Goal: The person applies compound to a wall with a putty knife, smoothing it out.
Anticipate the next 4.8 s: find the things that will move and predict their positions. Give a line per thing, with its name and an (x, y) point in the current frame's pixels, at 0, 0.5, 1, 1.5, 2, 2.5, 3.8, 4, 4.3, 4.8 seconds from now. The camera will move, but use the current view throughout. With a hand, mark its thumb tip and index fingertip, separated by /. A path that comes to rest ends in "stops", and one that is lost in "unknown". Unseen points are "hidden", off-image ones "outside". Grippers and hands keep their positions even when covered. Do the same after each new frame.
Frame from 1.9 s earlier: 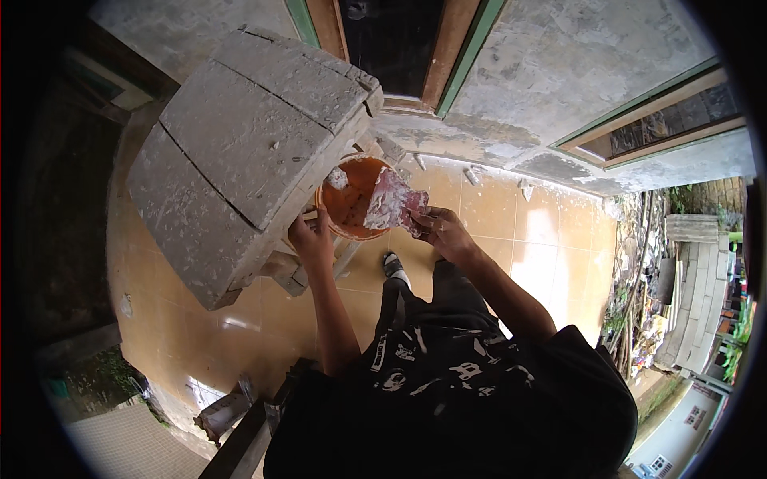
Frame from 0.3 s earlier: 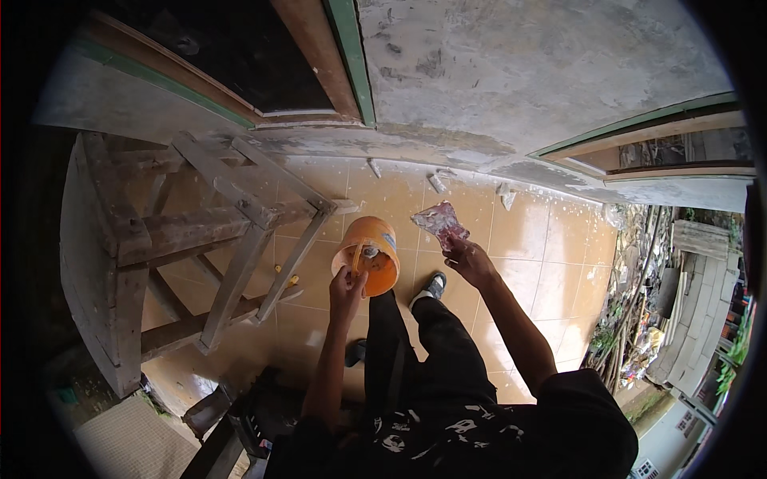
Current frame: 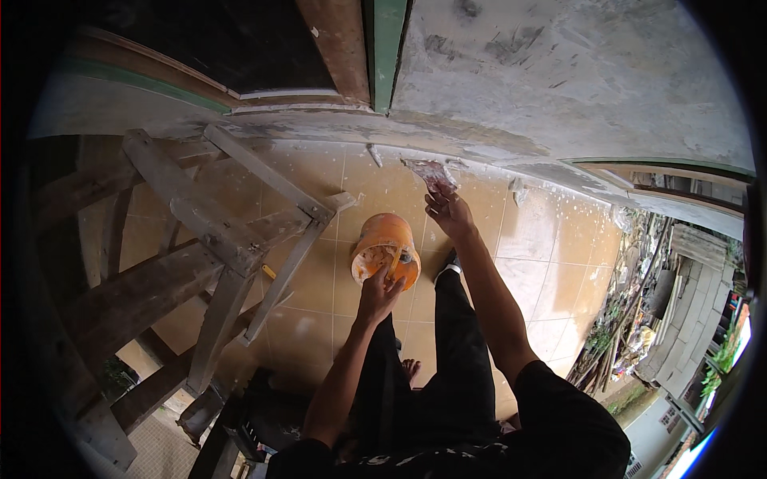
orange plastic bucket: (386, 253) (389, 244) (381, 251) (365, 238) (373, 248) (371, 248) (374, 246) (369, 250) (373, 249) (384, 248)
wide red putty knife: (431, 175) (424, 126) (449, 148) (429, 140) (410, 144) (424, 144) (410, 148) (416, 128) (422, 143) (417, 146)
left hand: (405, 277)/(395, 275) (403, 269)/(395, 272) (391, 275)/(382, 280) (379, 267)/(371, 271) (381, 275)/(374, 279) (382, 278)/(373, 283) (384, 272)/(376, 277) (379, 274)/(372, 279) (382, 275)/(373, 280) (392, 273)/(384, 277)
right hand: (441, 186)/(431, 184) (438, 127)/(433, 126) (448, 162)/(445, 160) (424, 155)/(419, 157) (407, 153)/(402, 161) (417, 157)/(412, 159) (407, 153)/(403, 158) (415, 125)/(410, 127) (417, 157)/(415, 152) (412, 152)/(408, 157)

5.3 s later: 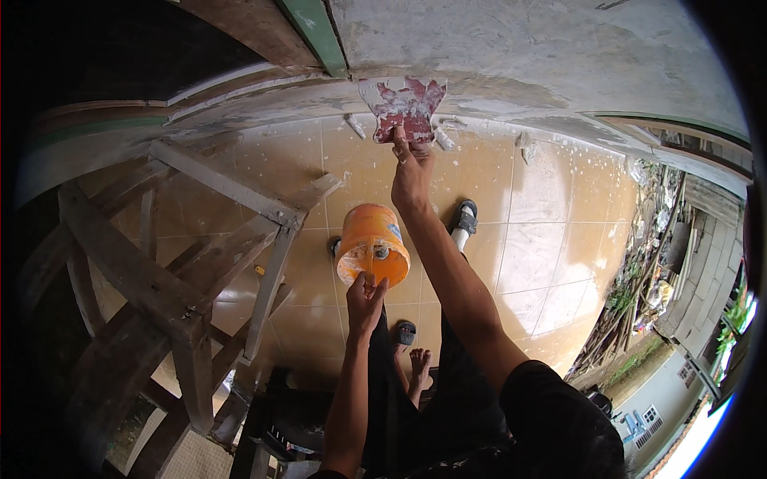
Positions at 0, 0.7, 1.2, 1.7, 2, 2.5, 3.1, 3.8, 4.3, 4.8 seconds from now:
orange plastic bucket: (372, 245) (373, 249) (374, 245) (374, 248) (386, 243) (400, 238) (401, 239) (393, 238) (393, 237) (385, 239)
wide red putty knife: (403, 108) (423, 97) (445, 117) (448, 118) (456, 115) (454, 103) (475, 113) (459, 103) (447, 104) (453, 99)
left hand: (385, 278)/(375, 285) (386, 279)/(376, 284) (386, 278)/(378, 283) (384, 278)/(376, 283) (394, 274)/(384, 279) (407, 271)/(397, 276) (407, 269)/(397, 275) (399, 269)/(389, 278) (399, 270)/(391, 274) (392, 270)/(383, 277)
right hand: (400, 130)/(395, 130) (418, 107)/(416, 106) (438, 136)/(434, 134) (446, 132)/(441, 133) (457, 123)/(449, 128) (452, 107)/(445, 108) (471, 129)/(466, 127) (457, 107)/(451, 109) (445, 114)/(440, 118) (451, 105)/(447, 108)

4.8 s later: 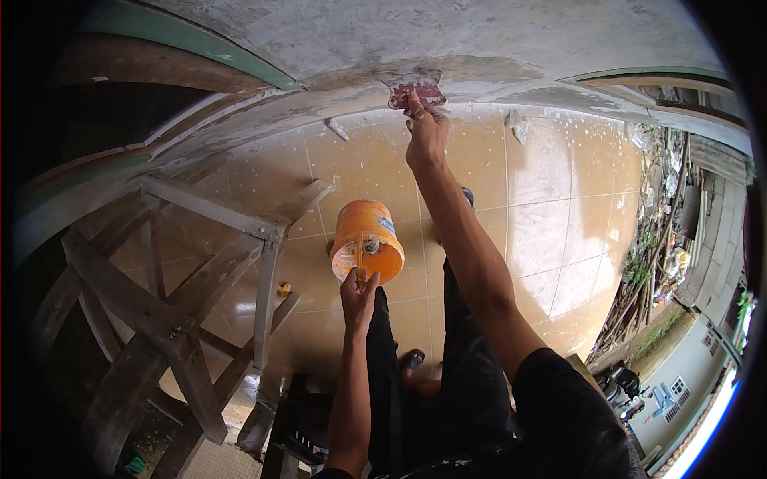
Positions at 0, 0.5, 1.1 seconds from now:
orange plastic bucket: (367, 242) (365, 244) (346, 249)
wide red putty knife: (412, 90) (391, 105) (400, 107)
left hand: (377, 272)/(369, 280) (375, 270)/(367, 280) (359, 275)/(350, 284)
right hand: (410, 96)/(409, 100) (390, 110)/(391, 115) (396, 126)/(396, 132)

